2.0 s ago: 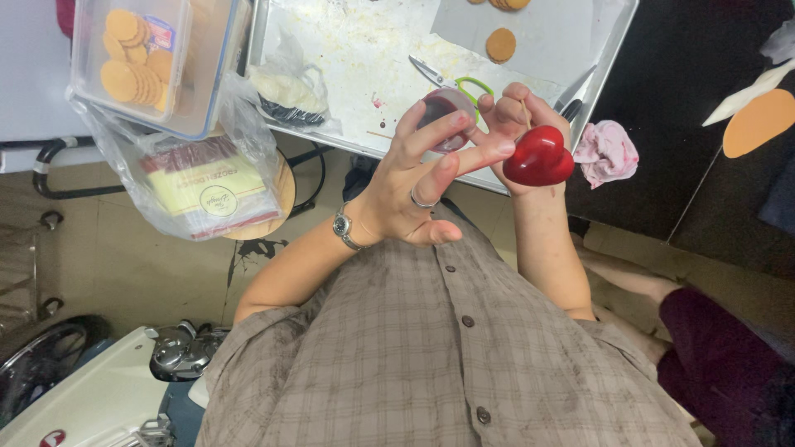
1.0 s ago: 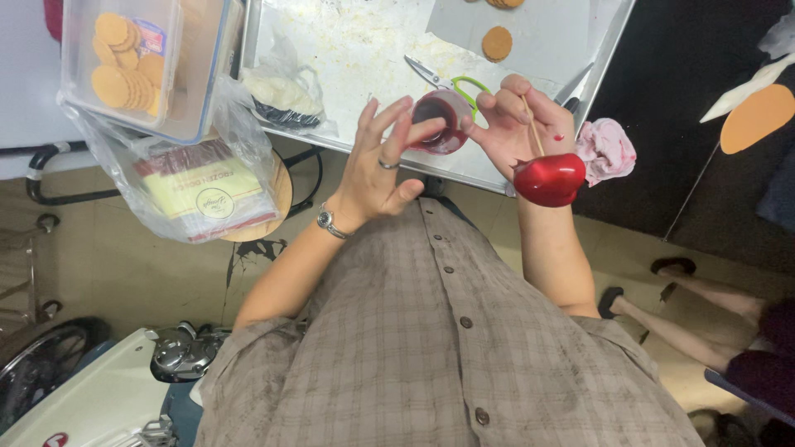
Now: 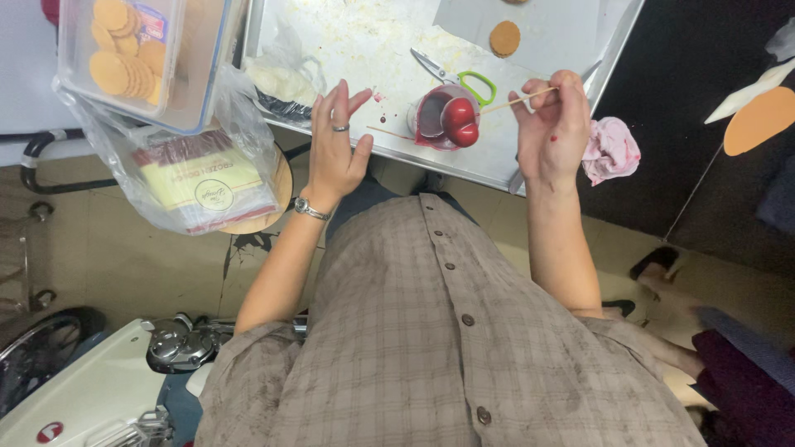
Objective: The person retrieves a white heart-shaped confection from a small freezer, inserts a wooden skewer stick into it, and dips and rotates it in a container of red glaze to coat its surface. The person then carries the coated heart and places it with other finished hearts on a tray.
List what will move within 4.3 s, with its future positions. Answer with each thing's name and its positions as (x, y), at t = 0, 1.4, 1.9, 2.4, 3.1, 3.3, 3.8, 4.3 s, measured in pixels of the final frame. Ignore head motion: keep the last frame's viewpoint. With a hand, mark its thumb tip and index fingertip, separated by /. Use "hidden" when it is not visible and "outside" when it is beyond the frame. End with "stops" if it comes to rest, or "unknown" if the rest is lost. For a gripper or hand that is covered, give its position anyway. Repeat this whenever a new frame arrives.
red glazed heart on a wooden skewer: (461, 120) (440, 112) (451, 117) (507, 104) (509, 112) (462, 110) (462, 115) (465, 109)
left hand: (373, 135)/(341, 83) (354, 138)/(317, 92) (360, 137)/(323, 91) (367, 137)/(332, 89) (372, 135)/(348, 84) (369, 136)/(343, 85) (364, 139)/(335, 89) (365, 139)/(336, 89)
right hand: (570, 78)/(556, 84) (473, 116)/(469, 113) (574, 95)/(560, 100) (568, 92)/(561, 93) (589, 78)/(577, 82) (540, 90)/(531, 94) (545, 87)/(536, 93) (538, 91)/(528, 96)

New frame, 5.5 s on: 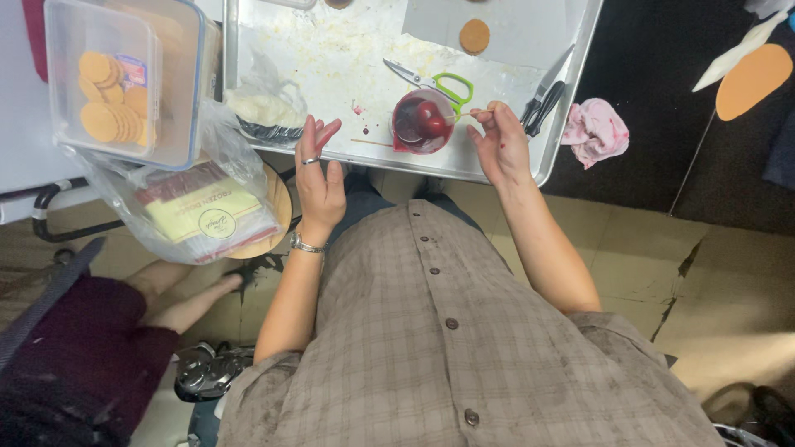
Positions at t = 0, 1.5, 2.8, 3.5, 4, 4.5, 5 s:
red glazed heart on a wooden skewer: (430, 120) (490, 121) (436, 127) stops
left hand: (338, 160)/(308, 115) (350, 161)/(319, 118) (351, 160)/(321, 118) (353, 159)/(323, 118) (356, 160)/(325, 118) stops
right hand: (501, 100)/(493, 105) (526, 94)/(520, 97) (505, 103)/(495, 104) (524, 100)/(515, 100) (527, 104)/(516, 105) stops

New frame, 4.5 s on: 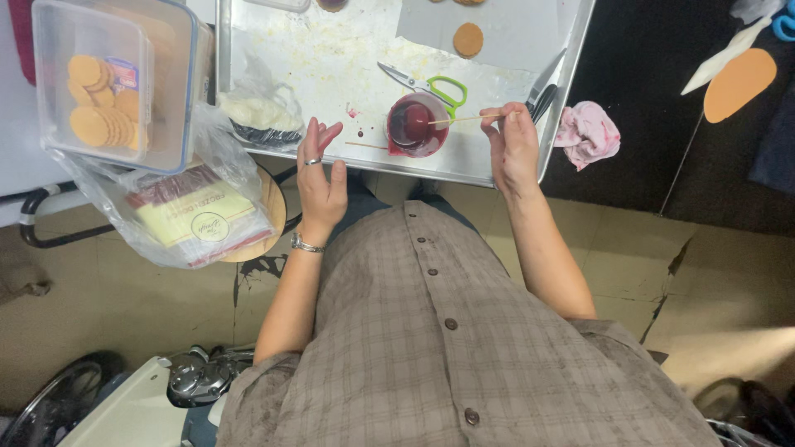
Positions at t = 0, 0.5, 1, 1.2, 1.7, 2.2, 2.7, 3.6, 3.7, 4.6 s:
red glazed heart on a wooden skewer: (419, 122) (423, 121) (418, 126) (418, 126) (421, 127) (424, 126) (419, 126) (420, 130) (422, 128) (492, 123)
right hand: (512, 108)/(503, 109) (517, 108)/(507, 109) (512, 115)/(502, 116) (513, 117)/(503, 118) (515, 117)/(507, 118) (514, 122)/(506, 121) (512, 120)/(503, 119) (510, 125)/(502, 125) (509, 124)/(502, 124) (528, 93)/(520, 91)

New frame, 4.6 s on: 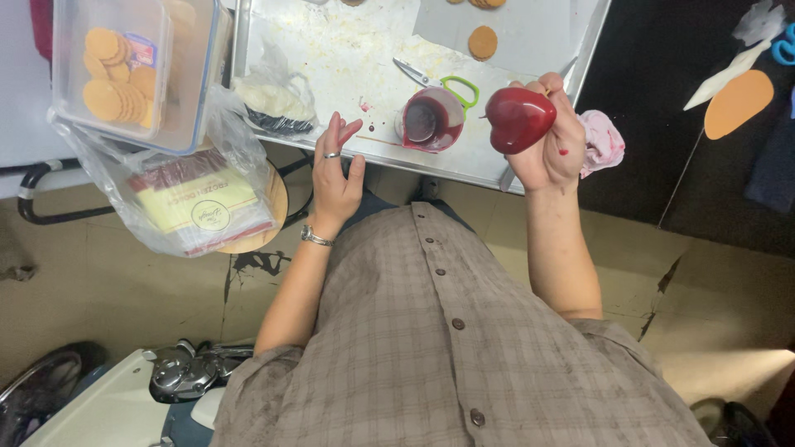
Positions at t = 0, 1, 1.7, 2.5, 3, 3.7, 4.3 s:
red glazed heart on a wooden skewer: (519, 119) (467, 147) (474, 136) (479, 126) (476, 134) (484, 135) (471, 130)
left hand: (362, 154)/(333, 112) (390, 141)/(415, 45) (437, 50)/(498, 97) (408, 66)/(464, 112) (420, 87)/(484, 128) (406, 150)/(404, 82) (395, 182)/(399, 139)
right hand: (558, 91)/(551, 88) (564, 88)/(556, 88) (551, 92)/(545, 90) (544, 93)/(540, 90) (536, 97)/(528, 93) (534, 106)/(526, 101) (521, 108)/(516, 104)

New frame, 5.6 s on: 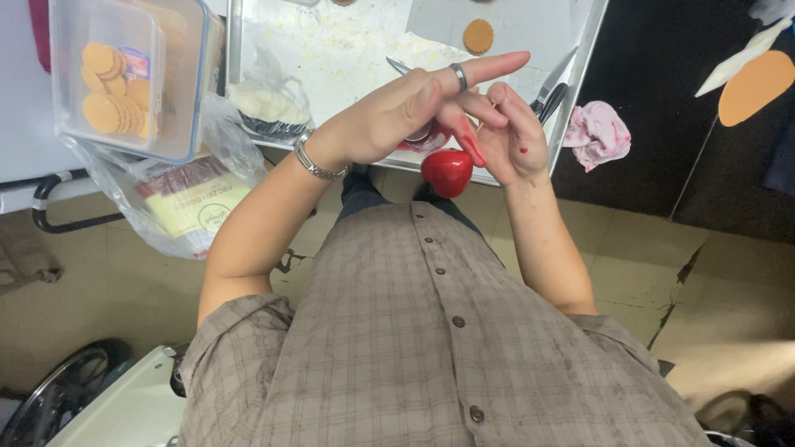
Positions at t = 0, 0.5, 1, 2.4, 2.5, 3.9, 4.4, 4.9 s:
red glazed heart on a wooden skewer: (447, 171) (449, 165) (447, 145) (452, 100) (455, 100) (466, 115) (462, 114) (458, 111)
left hand: (426, 95)/(510, 63) (406, 79)/(486, 57) (395, 62)/(458, 109) (378, 47)/(436, 28) (379, 49)/(435, 30) (386, 134)/(387, 71) (396, 180)/(400, 132) (385, 186)/(391, 147)
right hand: (505, 98)/(497, 110) (507, 98)/(502, 108) (512, 91)/(503, 96) (531, 79)/(525, 77) (532, 78)/(527, 76) (530, 87)/(525, 87) (526, 94)/(521, 91) (524, 96)/(519, 93)

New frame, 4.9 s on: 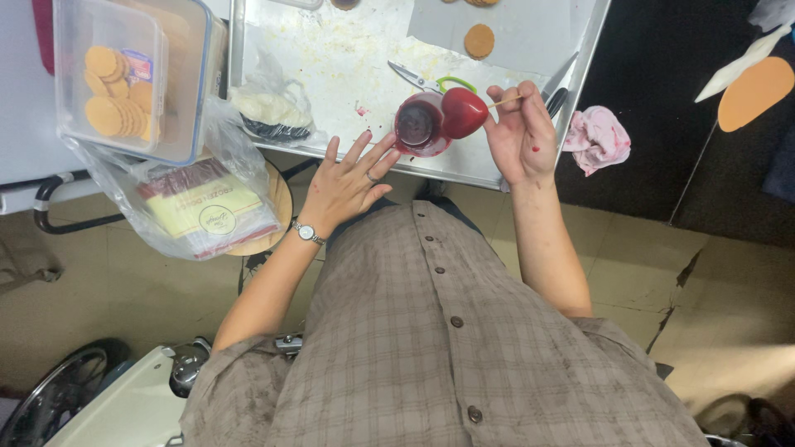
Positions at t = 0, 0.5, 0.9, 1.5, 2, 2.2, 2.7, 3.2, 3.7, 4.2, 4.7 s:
red glazed heart on a wooden skewer: (463, 113) (457, 128) (436, 144) (440, 147) (439, 131) (441, 129) (447, 119) (445, 126) (456, 124) (467, 121) (468, 119)
left hand: (390, 188)/(396, 149) (340, 147)/(352, 86) (397, 107)/(468, 45) (413, 93)/(485, 57) (396, 63)/(454, 63) (391, 63)/(450, 77) (379, 51)/(455, 85) (394, 69)/(457, 53) (394, 93)/(445, 56) (408, 176)/(403, 115) (389, 181)/(399, 145)
right hand: (529, 98)/(525, 95) (525, 105)/(519, 104) (534, 86)/(523, 95) (533, 81)/(522, 87) (533, 79)/(522, 81) (536, 77)/(525, 79) (535, 77)/(527, 77) (528, 78)/(518, 78) (524, 81)/(514, 79) (529, 94)/(521, 90) (526, 96)/(519, 94)

